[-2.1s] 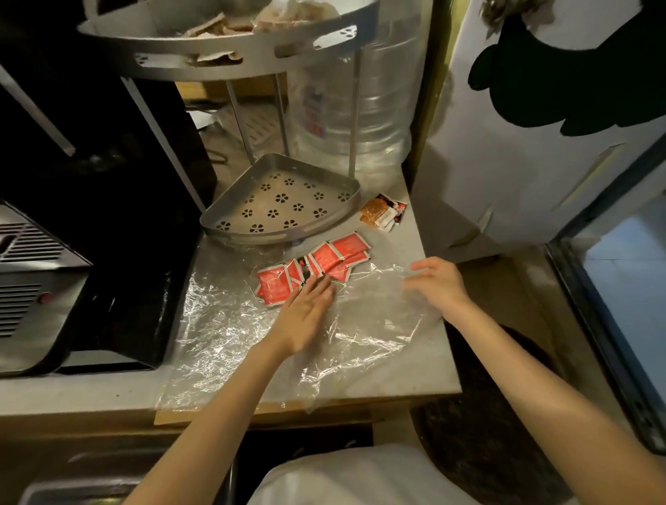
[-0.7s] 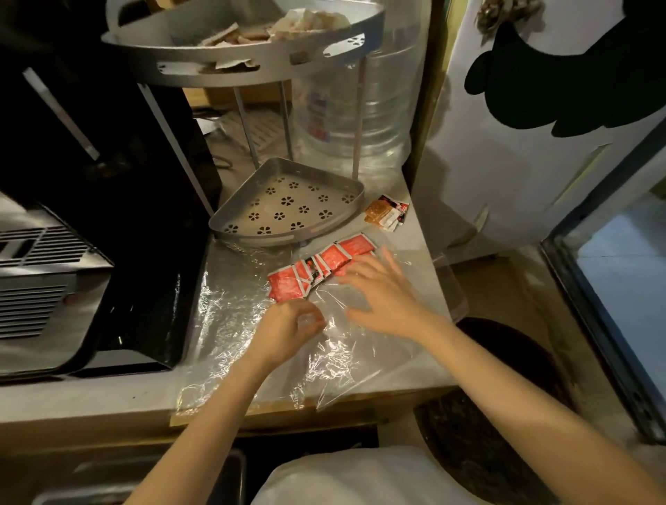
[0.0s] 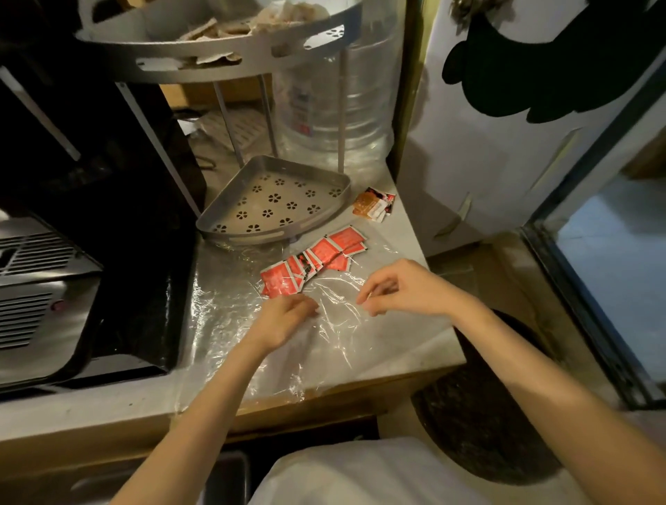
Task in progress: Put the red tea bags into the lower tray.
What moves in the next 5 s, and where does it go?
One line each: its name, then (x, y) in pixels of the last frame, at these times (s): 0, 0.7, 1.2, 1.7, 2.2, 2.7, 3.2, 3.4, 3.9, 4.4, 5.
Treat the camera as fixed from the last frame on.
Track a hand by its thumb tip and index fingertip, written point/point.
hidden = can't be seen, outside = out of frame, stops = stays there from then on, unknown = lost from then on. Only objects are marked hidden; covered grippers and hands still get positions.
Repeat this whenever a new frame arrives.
bunch of red tea bags: (312, 260) (312, 260) (312, 260) (314, 257) (314, 261) (312, 256) (300, 232) (301, 233) (306, 246) (315, 247) (366, 231)
clear plastic bag: (364, 318) (369, 322) (357, 321) (348, 314) (354, 315) (348, 313) (331, 300) (329, 301) (340, 305) (350, 309) (390, 301)
left hand: (316, 302)/(324, 311) (389, 361)/(393, 318) (365, 304)/(365, 278) (286, 277)/(263, 262) (292, 281)/(268, 265) (287, 277)/(273, 259) (266, 233)/(272, 238) (256, 229)/(270, 237) (260, 243)/(284, 249) (247, 242)/(276, 244) (289, 287)/(292, 263)
right hand: (361, 308)/(353, 301) (459, 394)/(436, 387) (405, 291)/(396, 283) (357, 251)/(379, 227) (336, 238)/(349, 229) (336, 240)/(336, 237) (333, 216)/(330, 221) (331, 213)/(330, 220) (320, 238)/(322, 242) (328, 245)/(333, 231) (384, 230)/(383, 224)

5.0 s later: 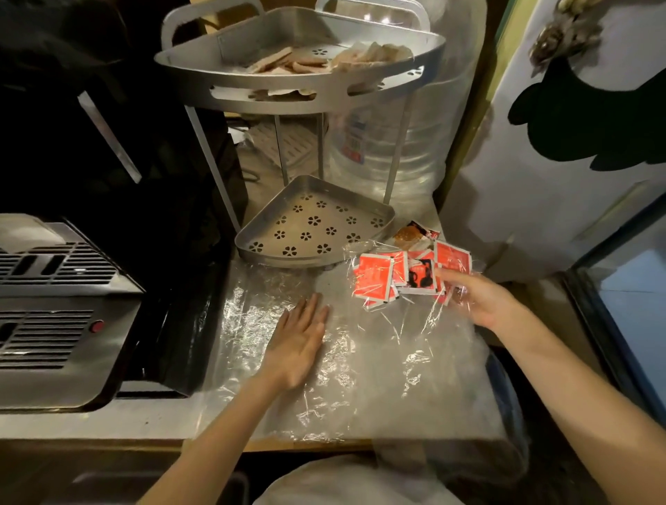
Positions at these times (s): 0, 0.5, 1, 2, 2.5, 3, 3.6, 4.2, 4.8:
bunch of red tea bags: (410, 274) (417, 270) (373, 245) (341, 147) (328, 208) (318, 206) (318, 210) (312, 207) (319, 228)
clear plastic bag: (427, 354) (433, 347) (393, 331) (346, 176) (326, 214) (322, 203) (320, 200) (322, 184) (324, 194)
left hand: (324, 326)/(327, 296) (351, 262)/(352, 271) (349, 251)/(348, 250) (314, 167)/(314, 131) (313, 226)/(313, 207) (290, 195)/(294, 187) (286, 208)/(285, 199) (266, 165)/(268, 163) (281, 188)/(278, 181)
right hand: (431, 276)/(428, 267) (441, 271)/(433, 258) (396, 241)/(391, 233) (383, 152)/(360, 130) (349, 206)/(337, 195) (358, 170)/(352, 165) (359, 197)/(358, 190) (375, 173)/(371, 165) (377, 180)/(375, 165)

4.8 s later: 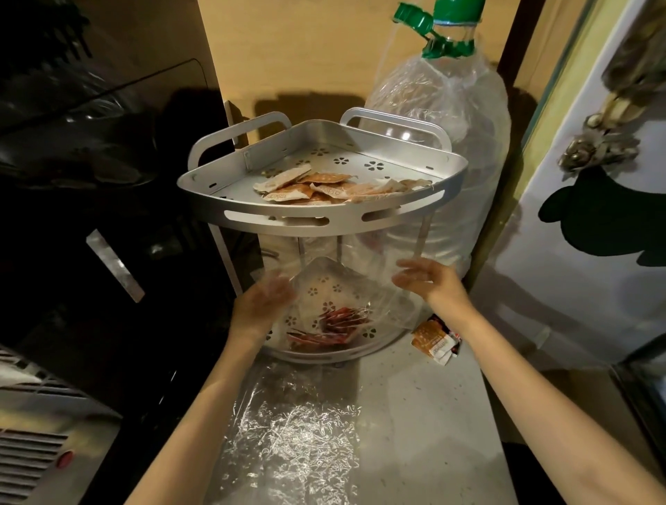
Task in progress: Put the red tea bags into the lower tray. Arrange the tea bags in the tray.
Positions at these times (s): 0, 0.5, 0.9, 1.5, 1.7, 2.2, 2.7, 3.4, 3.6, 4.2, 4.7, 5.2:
bunch of red tea bags: (330, 328) (333, 331) (331, 319) (324, 305) (324, 310) (327, 321) stops
clear plastic bag: (338, 292) (335, 306) (338, 292) (338, 278) (340, 276) (346, 286) (369, 321) (439, 378) (437, 406) (421, 420) (332, 411) (291, 477)
left hand: (294, 284)/(292, 275) (303, 347)/(301, 329) (285, 307)/(292, 305) (266, 283)/(268, 280) (266, 278)/(269, 273) (267, 294)/(269, 285) (287, 353)/(286, 359) (330, 378)/(335, 359) (353, 426)/(349, 360) (335, 458)/(336, 445) (284, 455)/(290, 424) (222, 479)/(221, 407)
right hand: (395, 281)/(394, 264) (396, 298)/(393, 289) (403, 285)/(399, 282) (416, 265)/(409, 263) (423, 262)/(415, 259) (430, 266)/(426, 257) (462, 326)/(451, 317) (553, 366)/(540, 358) (532, 399)/(522, 373) (510, 365)/(499, 357) (348, 347)/(349, 288) (287, 463)/(287, 402)

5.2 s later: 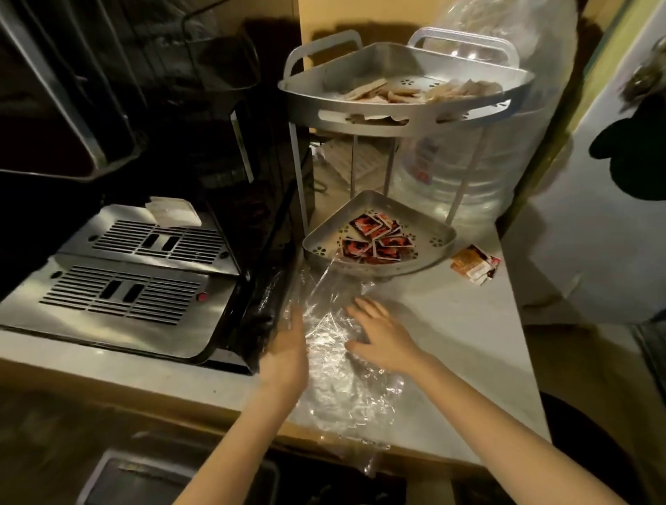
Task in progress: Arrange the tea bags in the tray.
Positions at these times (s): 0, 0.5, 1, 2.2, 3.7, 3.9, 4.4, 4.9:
clear plastic bag: (343, 359) (343, 362) (394, 269) stops
brown tea bag: (471, 264) (471, 264) (471, 264) (472, 262) outside (439, 22) (425, 85) (457, 80)
left hand: (294, 348)/(292, 296) (339, 324)/(331, 291) (341, 321)/(330, 295) (463, 270)/(461, 256) (453, 20)/(466, 1) (389, 35)/(404, 35) (419, 72)/(420, 70) (467, 78)/(469, 69)
right hand: (345, 341)/(344, 300) (334, 337)/(333, 299) (345, 324)/(342, 298) (477, 267)/(482, 254) (507, 0)/outside (456, 24)/(456, 14) (438, 71)/(433, 87) (469, 78)/(455, 71)

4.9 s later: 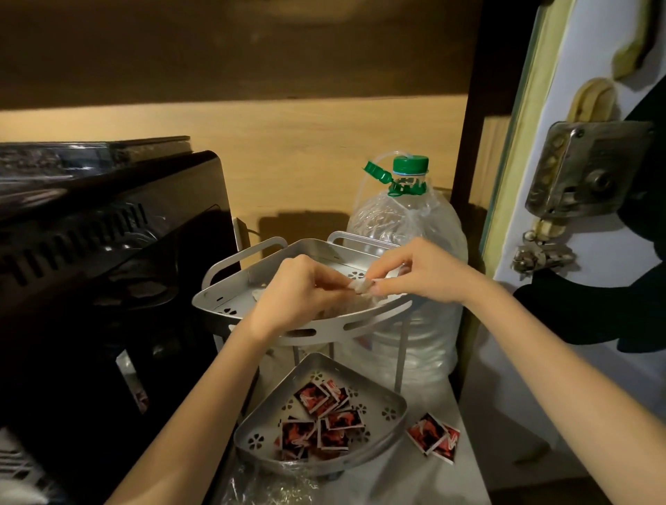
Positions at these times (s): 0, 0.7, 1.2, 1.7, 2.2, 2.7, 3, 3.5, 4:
brown tea bag: (360, 287) (373, 291) (376, 286) stops
red and black tea bag: (427, 433) (427, 433) (427, 433) (427, 433) (435, 430) (427, 429) (345, 389) (296, 410) (296, 411)
red and black tea bag: (446, 444) (446, 444) (446, 444) (446, 444) (452, 438) (444, 421) (381, 389) (333, 414) (331, 416)
left hand: (363, 295)/(366, 282) (362, 296)/(366, 292) (470, 335)/(486, 318) (444, 445)/(442, 418) (436, 439)/(437, 420) (424, 424)/(427, 425) (339, 386)/(345, 386) (293, 408)/(295, 402) (292, 403)/(297, 408)
right hand: (369, 288)/(356, 283) (386, 271)/(380, 289) (465, 306)/(458, 296) (450, 443)/(450, 421) (439, 450)/(452, 425) (439, 420)/(440, 403) (384, 385)/(397, 373) (335, 402)/(339, 390) (324, 412)/(326, 387)

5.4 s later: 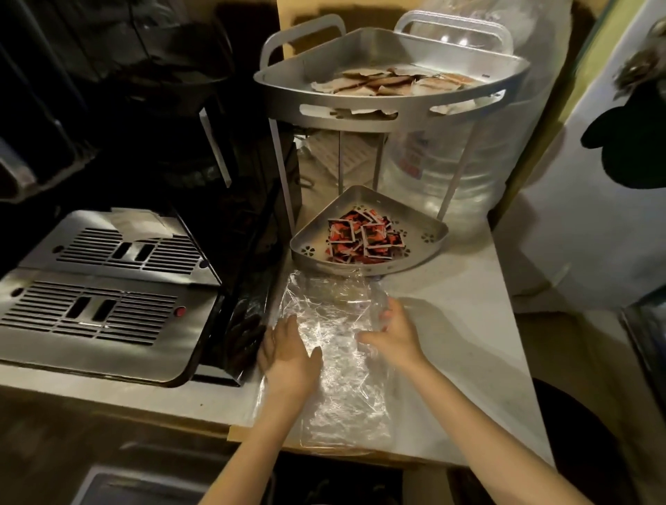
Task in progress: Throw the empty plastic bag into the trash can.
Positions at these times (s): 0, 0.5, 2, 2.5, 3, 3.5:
clear plastic bag: (343, 364) (361, 370) (434, 419) (349, 454) outside outside
clear plastic bag: (323, 364) (337, 379) (432, 432) (344, 470) outside outside
left hand: (316, 343)/(289, 310) (318, 337)/(293, 304) (332, 373)/(347, 354) (293, 429)/(277, 369) outside outside
right hand: (353, 338)/(383, 298) (374, 315)/(379, 308) (436, 330)/(438, 334) (376, 387)/(354, 346) outside/(177, 498) outside

